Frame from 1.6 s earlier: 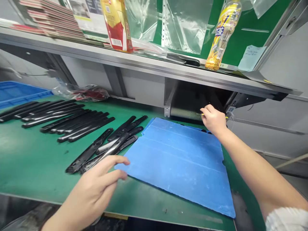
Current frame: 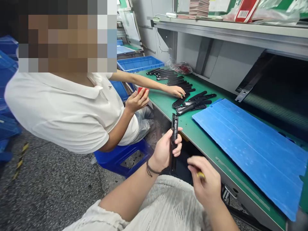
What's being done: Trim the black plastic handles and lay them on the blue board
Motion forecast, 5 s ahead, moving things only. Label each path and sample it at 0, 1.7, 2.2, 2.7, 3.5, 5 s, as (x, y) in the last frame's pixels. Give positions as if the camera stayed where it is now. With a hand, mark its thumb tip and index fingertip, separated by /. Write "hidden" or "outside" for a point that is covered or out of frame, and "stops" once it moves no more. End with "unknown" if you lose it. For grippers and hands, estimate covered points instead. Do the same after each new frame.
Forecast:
yellow trimming knife: (201, 175) (223, 161) (216, 167) (206, 171) (182, 166) (203, 165)
black plastic handle: (174, 142) (196, 153) (195, 150) (185, 144) (168, 145) (177, 167)
left hand: (174, 130)/(183, 129) (199, 143)/(206, 140) (197, 139)/(203, 135) (187, 130)/(190, 130) (165, 132)/(169, 132) (179, 156)/(176, 168)
right hand: (191, 169)/(189, 164) (188, 166)/(203, 165) (184, 171)/(198, 170) (174, 178)/(191, 179) (172, 168)/(174, 161) (172, 175)/(186, 176)

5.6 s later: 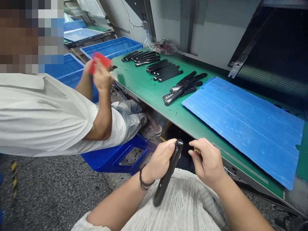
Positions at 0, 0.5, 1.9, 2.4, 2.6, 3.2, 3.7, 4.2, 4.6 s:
yellow trimming knife: (196, 150) (209, 151) (209, 154) (200, 164) (200, 165) (198, 169) (184, 154) (183, 165) (192, 162)
black plastic handle: (169, 172) (173, 175) (175, 169) (175, 157) (174, 150) (167, 142) (164, 142) (165, 139) (179, 158)
left hand: (174, 141)/(179, 154) (179, 145)/(180, 164) (179, 135)/(181, 153) (174, 118)/(177, 137) (171, 113)/(177, 131) (157, 113)/(164, 122) (152, 123)/(157, 126) (154, 125)/(159, 127) (178, 144)/(177, 156)
right hand: (190, 151)/(188, 147) (178, 160)/(193, 156) (174, 165)/(190, 159) (168, 176)/(184, 173) (164, 186)/(183, 176) (166, 178)/(181, 178) (185, 158)/(181, 151) (175, 162)/(175, 162) (189, 165)/(184, 161)

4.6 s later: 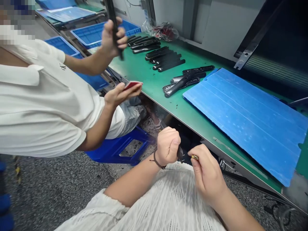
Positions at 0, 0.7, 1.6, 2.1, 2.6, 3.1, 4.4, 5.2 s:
yellow trimming knife: (194, 157) (208, 162) (213, 154) (221, 154) (220, 147) (221, 150) (207, 143) (208, 141)
black plastic handle: (180, 152) (182, 155) (186, 151) (189, 150) (188, 146) (189, 145) (187, 148) (192, 141)
left hand: (180, 138)/(178, 150) (181, 141)/(179, 152) (189, 135)/(182, 149) (191, 136)/(182, 148) (187, 131)/(181, 145) (186, 129)/(181, 143) (192, 131)/(186, 144) (199, 132)/(196, 139)
right hand: (191, 159)/(186, 156) (178, 168)/(193, 172) (186, 162)/(198, 155) (183, 157)/(200, 159) (187, 153)/(200, 148) (190, 152)/(203, 159) (193, 147)/(196, 143) (201, 138)/(198, 130)

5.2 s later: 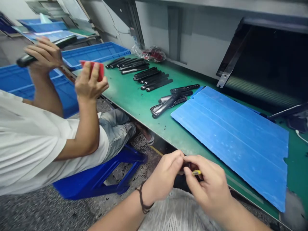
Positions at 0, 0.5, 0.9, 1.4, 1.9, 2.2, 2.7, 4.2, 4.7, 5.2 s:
yellow trimming knife: (196, 173) (294, 118) (306, 115) (260, 210) (195, 199) (183, 199) (167, 185) (218, 151) (210, 162) (200, 170)
black plastic handle: (182, 167) (155, 90) (156, 94) (157, 98) (157, 98) (157, 98) hidden hidden hidden hidden
black plastic handle: hidden hidden hidden (227, 198) (178, 189) (146, 181) (149, 171) hidden hidden hidden
left hand: (187, 160)/(186, 167) (161, 93)/(154, 95) unknown
right hand: (189, 170)/(185, 161) (284, 113)/(286, 113) (295, 108)/(299, 118) (253, 209)/(223, 194) (183, 181)/(178, 183) (168, 177)/(163, 171) (149, 180)/(149, 189) (171, 173)/(195, 158) (172, 174)/(192, 167) (161, 191)/(182, 178)

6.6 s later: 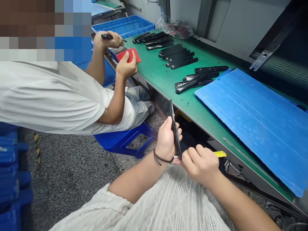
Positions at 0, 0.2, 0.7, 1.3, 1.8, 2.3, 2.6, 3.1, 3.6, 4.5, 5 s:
yellow trimming knife: (208, 155) (191, 147) (187, 153) (207, 158) (218, 153) (223, 147) (215, 146) (231, 143) (219, 152) (207, 161) (194, 151)
black plastic handle: (175, 130) (168, 125) (173, 131) (184, 157) (188, 155) (192, 152) (187, 161) (190, 161) (191, 153) (180, 135) (172, 127)
left hand: (172, 114)/(177, 118) (163, 115)/(168, 117) (167, 118)/(172, 120) (185, 143)/(182, 153) (188, 141)/(186, 153) (193, 137)/(193, 151) (192, 131)/(197, 145) (198, 132)/(195, 148) (195, 117)/(196, 133) (176, 100)/(184, 112) (164, 97)/(170, 105)
right hand: (176, 159)/(189, 161) (186, 152)/(185, 145) (177, 152)/(179, 152) (189, 168)/(193, 163) (182, 162)/(198, 163) (194, 147)/(202, 155) (199, 150)/(206, 147) (194, 146)/(208, 149) (186, 158)/(198, 156) (175, 173)/(189, 168) (188, 155)/(189, 150)

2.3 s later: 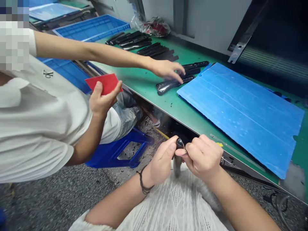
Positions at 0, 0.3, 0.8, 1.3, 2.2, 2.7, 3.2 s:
yellow trimming knife: (208, 146) (201, 146) (215, 141) (206, 151) (196, 161) (183, 153) (217, 157)
black plastic handle: (178, 157) (173, 168) (175, 168) (175, 158) (166, 140) (158, 131) (160, 89)
left hand: (176, 140)/(180, 154) (175, 134)/(184, 147) (180, 134)/(181, 152) (175, 120)/(180, 135) (156, 103)/(166, 114) (144, 101)/(153, 108) (164, 61)/(163, 75)
right hand: (178, 152)/(189, 157) (184, 153)/(192, 148) (177, 151)/(195, 150) (171, 165)/(187, 158) (163, 182)/(180, 173) (177, 159)/(178, 153) (198, 152)/(190, 141)

